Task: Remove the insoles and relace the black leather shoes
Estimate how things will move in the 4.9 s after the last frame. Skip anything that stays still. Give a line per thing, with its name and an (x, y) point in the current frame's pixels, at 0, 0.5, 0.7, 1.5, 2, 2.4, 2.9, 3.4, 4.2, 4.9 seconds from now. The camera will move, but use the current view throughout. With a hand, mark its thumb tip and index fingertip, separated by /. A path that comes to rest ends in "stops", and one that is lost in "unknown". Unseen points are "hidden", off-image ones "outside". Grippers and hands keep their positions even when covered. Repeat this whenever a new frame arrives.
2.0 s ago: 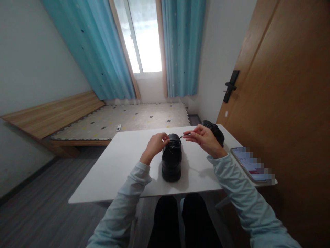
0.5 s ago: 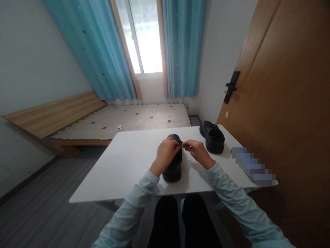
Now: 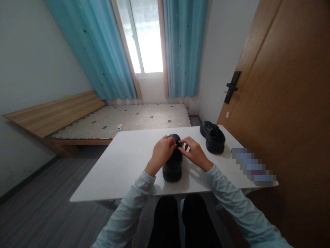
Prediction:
left hand: (175, 145)/(175, 145) (172, 150)/(172, 151) (171, 152)/(171, 153) (168, 141)/(168, 142) (172, 140)/(170, 141) (176, 143)/(171, 143) (168, 143)/(167, 145) (170, 141)/(170, 140) (169, 143)/(167, 146) (169, 143)/(168, 143)
right hand: (180, 148)/(179, 144) (182, 149)/(178, 139) (182, 148)/(177, 145) (183, 140)/(182, 141) (178, 140)/(179, 141) (176, 143)/(178, 143) (180, 141)/(181, 142) (180, 142)/(180, 141) (182, 142)/(185, 145) (182, 142)/(184, 143)

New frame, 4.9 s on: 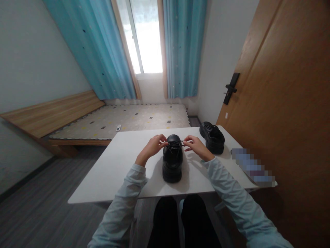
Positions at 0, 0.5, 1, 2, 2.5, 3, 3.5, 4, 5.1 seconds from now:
left hand: (168, 143)/(166, 142) (173, 145)/(172, 146) (166, 144)/(164, 147) (173, 144)/(172, 143) (170, 144)/(169, 146) (169, 145)/(167, 146) (169, 151)/(172, 150) (171, 144)/(170, 145) (171, 147)/(172, 141)
right hand: (181, 142)/(183, 143) (175, 144)/(176, 145) (182, 141)/(183, 143) (176, 142)/(176, 141) (178, 141)/(180, 143) (181, 142)/(181, 144) (179, 150)/(175, 148) (181, 141)/(180, 142) (179, 140)/(183, 139)

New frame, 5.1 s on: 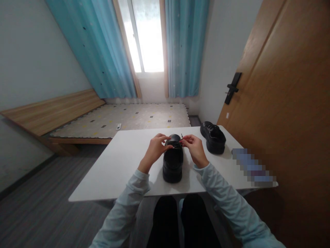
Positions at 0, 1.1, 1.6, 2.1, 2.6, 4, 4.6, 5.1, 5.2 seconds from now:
left hand: (172, 147)/(172, 141) (174, 141)/(175, 140) (175, 141)/(175, 141) (176, 144)/(176, 145) (174, 142)/(174, 139) (169, 142)/(167, 144) (166, 144)/(164, 147) (163, 145)/(160, 148) (162, 146)/(160, 148)
right hand: (180, 140)/(184, 139) (175, 140)/(173, 139) (175, 140)/(173, 139) (176, 139)/(175, 138) (175, 140)/(173, 139) (182, 137)/(183, 140) (187, 136)/(187, 140) (190, 138)/(192, 143) (191, 139)/(193, 143)

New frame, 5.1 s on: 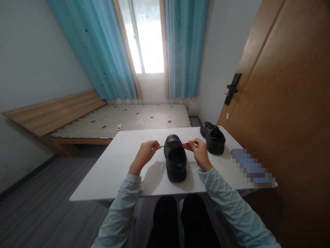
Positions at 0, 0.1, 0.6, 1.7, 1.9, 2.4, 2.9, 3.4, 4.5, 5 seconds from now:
left hand: (162, 146)/(160, 149) (161, 146)/(159, 149) (160, 147)/(158, 151) (172, 147)/(172, 147) (171, 146)/(172, 147) (167, 149)/(171, 149) (165, 147)/(169, 149) (169, 145)/(173, 143) (172, 143)/(175, 143) (173, 145)/(175, 144)
right hand: (188, 140)/(190, 144) (189, 140)/(191, 144) (190, 141)/(192, 146) (178, 148)/(179, 146) (181, 148)/(179, 149) (177, 153)/(177, 154) (176, 144)/(176, 145) (176, 143)/(177, 145) (178, 143)/(176, 143) (178, 146)/(175, 143)

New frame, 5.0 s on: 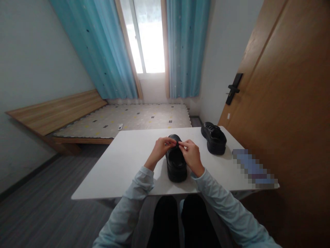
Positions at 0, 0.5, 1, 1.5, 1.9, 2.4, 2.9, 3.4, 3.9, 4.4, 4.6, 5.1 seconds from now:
left hand: (175, 145)/(177, 144) (177, 143)/(177, 147) (174, 141)/(174, 141) (171, 134)/(170, 134) (166, 137)/(165, 138) (172, 146)/(176, 147) (172, 149)/(173, 150) (169, 149)/(172, 150) (174, 144)/(176, 144) (176, 144)/(178, 145) (173, 144)/(175, 144) (176, 144)/(177, 144)
right hand: (180, 145)/(177, 143) (179, 146)/(176, 146) (183, 141)/(183, 143) (183, 137)/(186, 141) (187, 140)/(191, 144) (188, 140)/(189, 144) (182, 152)/(183, 155) (180, 148)/(177, 149) (183, 150)/(178, 146) (182, 147)/(177, 144) stops

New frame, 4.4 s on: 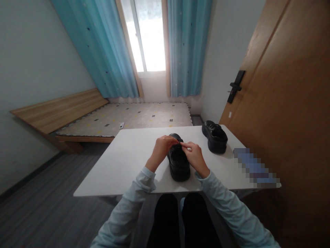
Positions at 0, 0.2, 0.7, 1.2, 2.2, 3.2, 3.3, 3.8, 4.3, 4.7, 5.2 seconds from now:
left hand: (176, 142)/(178, 144) (173, 143)/(175, 143) (176, 142)/(177, 143) (175, 146)/(176, 147) (176, 146)/(176, 148) (175, 146)/(174, 146) (175, 146)/(174, 146) (171, 145)/(172, 148) (171, 147)/(172, 149) (173, 149)/(172, 150) (180, 177)/(174, 158)
right hand: (182, 146)/(177, 142) (182, 146)/(177, 142) (181, 146)/(177, 143) (178, 147)/(175, 147) (180, 146)/(179, 146) (179, 147)/(183, 146) (179, 146)/(183, 146) (180, 147)/(184, 148) (180, 149)/(185, 150) (181, 150)/(186, 151) (186, 169)/(184, 161)

